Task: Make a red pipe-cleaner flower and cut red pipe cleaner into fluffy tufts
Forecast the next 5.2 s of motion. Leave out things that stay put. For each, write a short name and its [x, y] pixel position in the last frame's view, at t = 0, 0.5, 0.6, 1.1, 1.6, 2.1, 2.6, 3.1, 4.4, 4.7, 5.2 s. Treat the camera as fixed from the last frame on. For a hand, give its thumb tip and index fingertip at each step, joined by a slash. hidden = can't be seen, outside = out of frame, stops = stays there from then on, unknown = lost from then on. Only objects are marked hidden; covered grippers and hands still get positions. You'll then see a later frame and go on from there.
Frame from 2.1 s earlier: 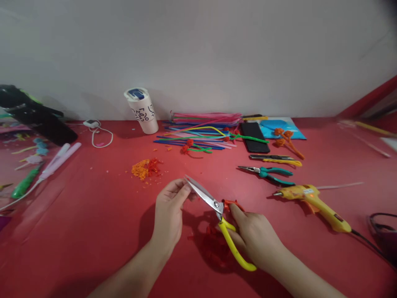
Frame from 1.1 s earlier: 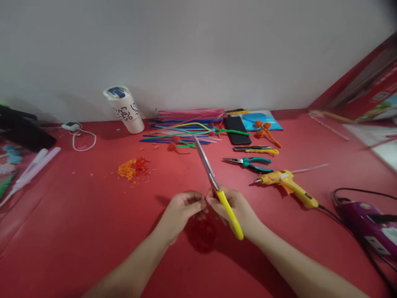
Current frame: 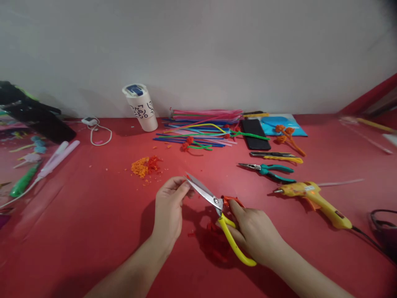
yellow and red handled scissors: [218, 203] [217, 203] [216, 203] [221, 199] [228, 181] [234, 181] [240, 179] [233, 181] [226, 195] [226, 195] [223, 196]
small red pipe-cleaner piece: [188, 180] [187, 179] [186, 179] [194, 180] [222, 206] [222, 206] hidden hidden hidden hidden hidden
small red pipe-cleaner piece: hidden hidden hidden hidden hidden hidden hidden hidden [224, 206] [213, 201] [220, 207]
left hand: [188, 183]/[188, 183] [189, 184]/[189, 183] [189, 183]/[190, 184] [196, 184]/[195, 186] [223, 211]/[221, 211] [220, 207]/[218, 214] [197, 186]/[185, 198] [190, 187]/[190, 185] [227, 212]/[220, 208] [217, 201]/[215, 211] [217, 212]/[221, 213]
right hand: [219, 219]/[230, 217] [219, 219]/[230, 218] [218, 220]/[229, 219] [218, 212]/[229, 219] [221, 203]/[226, 204] [224, 203]/[226, 204] [249, 197]/[259, 200] [241, 200]/[238, 203] [223, 214]/[230, 214] [226, 212]/[236, 215] [225, 213]/[238, 216]

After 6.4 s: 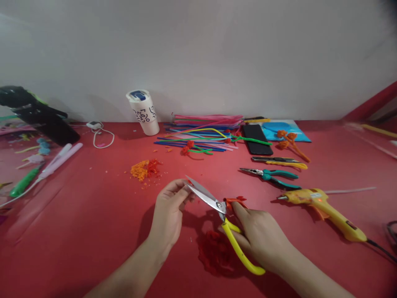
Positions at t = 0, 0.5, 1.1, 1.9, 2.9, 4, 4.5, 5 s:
yellow and red handled scissors: [220, 208] [221, 207] [220, 206] [236, 194] [220, 204] [217, 208] [219, 205] [239, 191]
small red pipe-cleaner piece: [189, 182] [188, 182] [187, 182] [226, 220] [192, 186] [186, 182] [187, 182] [225, 215]
left hand: [191, 186]/[190, 188] [192, 187]/[191, 188] [191, 187]/[191, 186] [228, 222]/[229, 223] [192, 189]/[190, 187] [187, 187]/[187, 189] [189, 186]/[187, 188] [226, 220]/[226, 222]
right hand: [221, 224]/[233, 220] [221, 224]/[235, 222] [222, 223]/[236, 224] [226, 217]/[229, 217] [221, 222]/[231, 218] [218, 226]/[231, 224] [221, 221]/[234, 226] [227, 212]/[227, 213]

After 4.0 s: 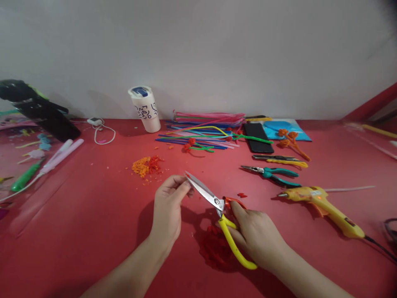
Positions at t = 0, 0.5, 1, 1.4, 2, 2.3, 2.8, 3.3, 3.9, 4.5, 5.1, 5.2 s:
yellow and red handled scissors: [218, 204] [220, 201] [240, 187] [234, 193] [221, 203] [222, 202] [222, 202] [222, 201] [234, 186] [214, 198] [242, 181] [242, 181]
small red pipe-cleaner piece: [188, 177] [190, 177] [227, 210] [224, 207] [191, 178] [191, 177] [190, 177] [189, 176] [218, 200] [223, 202] [229, 205] [232, 204]
left hand: [189, 182]/[189, 184] [191, 182]/[189, 184] [228, 215]/[228, 217] [223, 212]/[222, 211] [193, 181]/[193, 182] [193, 182]/[193, 182] [192, 182]/[192, 181] [193, 181]/[192, 179] [217, 202]/[215, 200] [218, 205]/[222, 204] [206, 187]/[205, 206] [208, 189]/[206, 204]
right hand: [219, 221]/[232, 220] [222, 216]/[235, 222] [228, 208]/[228, 209] [228, 212]/[236, 217] [223, 220]/[231, 215] [223, 219]/[235, 217] [223, 218]/[236, 218] [223, 216]/[239, 220] [223, 205]/[226, 204] [224, 215]/[235, 215] [231, 203]/[238, 212] [235, 200]/[242, 207]

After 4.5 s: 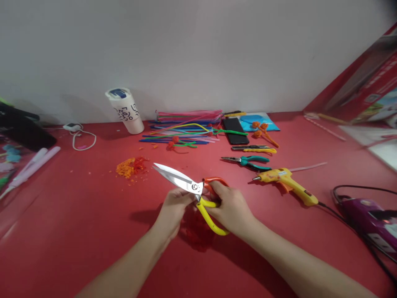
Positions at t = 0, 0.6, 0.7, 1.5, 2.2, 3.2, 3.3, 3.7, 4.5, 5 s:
yellow and red handled scissors: [196, 188] [217, 169] [219, 169] [226, 162] [219, 171] [213, 178] [213, 178] [211, 180] [212, 192] [210, 185]
small red pipe-cleaner piece: [204, 190] [208, 192] [210, 190] [222, 183] hidden hidden hidden hidden [223, 182] [223, 182]
left hand: [200, 194]/[203, 193] [187, 178]/[188, 196] [189, 180]/[189, 194] [187, 189]/[186, 186] [200, 192]/[188, 166] [189, 197]/[195, 199] [193, 210]/[199, 213] [195, 215]/[198, 221] [204, 208]/[200, 193] [204, 204]/[202, 202]
right hand: [206, 202]/[214, 200] [209, 189]/[216, 197] [213, 187]/[220, 192] [225, 180]/[230, 185] [221, 189]/[227, 190] [209, 192]/[222, 191] [208, 194]/[221, 189] [208, 194]/[220, 194] [212, 207]/[212, 207] [209, 199]/[211, 200]

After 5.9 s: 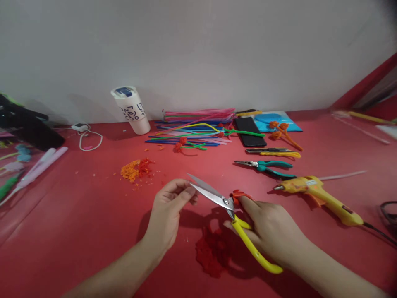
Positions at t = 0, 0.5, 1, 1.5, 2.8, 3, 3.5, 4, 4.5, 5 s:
yellow and red handled scissors: [228, 204] [227, 206] [227, 207] [226, 204] [227, 197] [223, 201] [223, 203] [223, 203] [227, 199] [238, 184]
small red pipe-cleaner piece: [192, 185] [190, 183] [190, 183] [190, 182] [191, 182] [189, 181] [187, 181] [187, 181] [198, 187] [222, 214]
left hand: [193, 188]/[191, 189] [193, 188]/[192, 187] [193, 188]/[191, 186] [192, 188]/[190, 186] [194, 187]/[191, 191] [190, 186]/[190, 189] [189, 185]/[190, 187] [189, 185]/[190, 185] [199, 192]/[198, 191] [221, 215]/[221, 216]
right hand: [229, 217]/[242, 216] [229, 219]/[241, 220] [229, 220]/[242, 220] [228, 218]/[244, 223] [226, 218]/[238, 212] [227, 217]/[235, 211] [224, 216]/[236, 218] [225, 217]/[237, 220] [223, 214]/[235, 218] [223, 209]/[228, 212]

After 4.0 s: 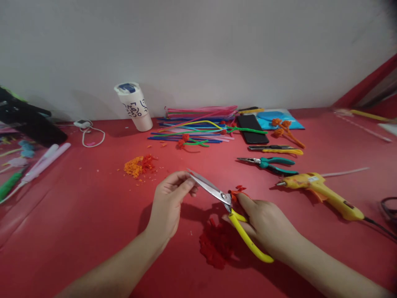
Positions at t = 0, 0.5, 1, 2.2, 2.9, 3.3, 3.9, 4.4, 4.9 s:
yellow and red handled scissors: [226, 199] [230, 194] [242, 179] [223, 198] [222, 198] [223, 196] [245, 177] [241, 189] [247, 177]
small red pipe-cleaner piece: [191, 175] [202, 182] [226, 208] [191, 175] [188, 175] [190, 174] [222, 199] [227, 212] [224, 201]
left hand: [193, 179]/[194, 179] [204, 186]/[202, 185] [225, 208]/[225, 210] [192, 181]/[191, 181] [191, 181]/[190, 182] [192, 179]/[189, 182] [222, 203]/[223, 207] [227, 212]/[228, 218] [223, 205]/[224, 210]
right hand: [228, 212]/[240, 214] [226, 208]/[239, 213] [227, 203]/[232, 206] [226, 213]/[237, 211] [224, 214]/[236, 213] [225, 210]/[240, 214] [230, 199]/[230, 203] [228, 206]/[232, 210] [232, 198]/[232, 201]

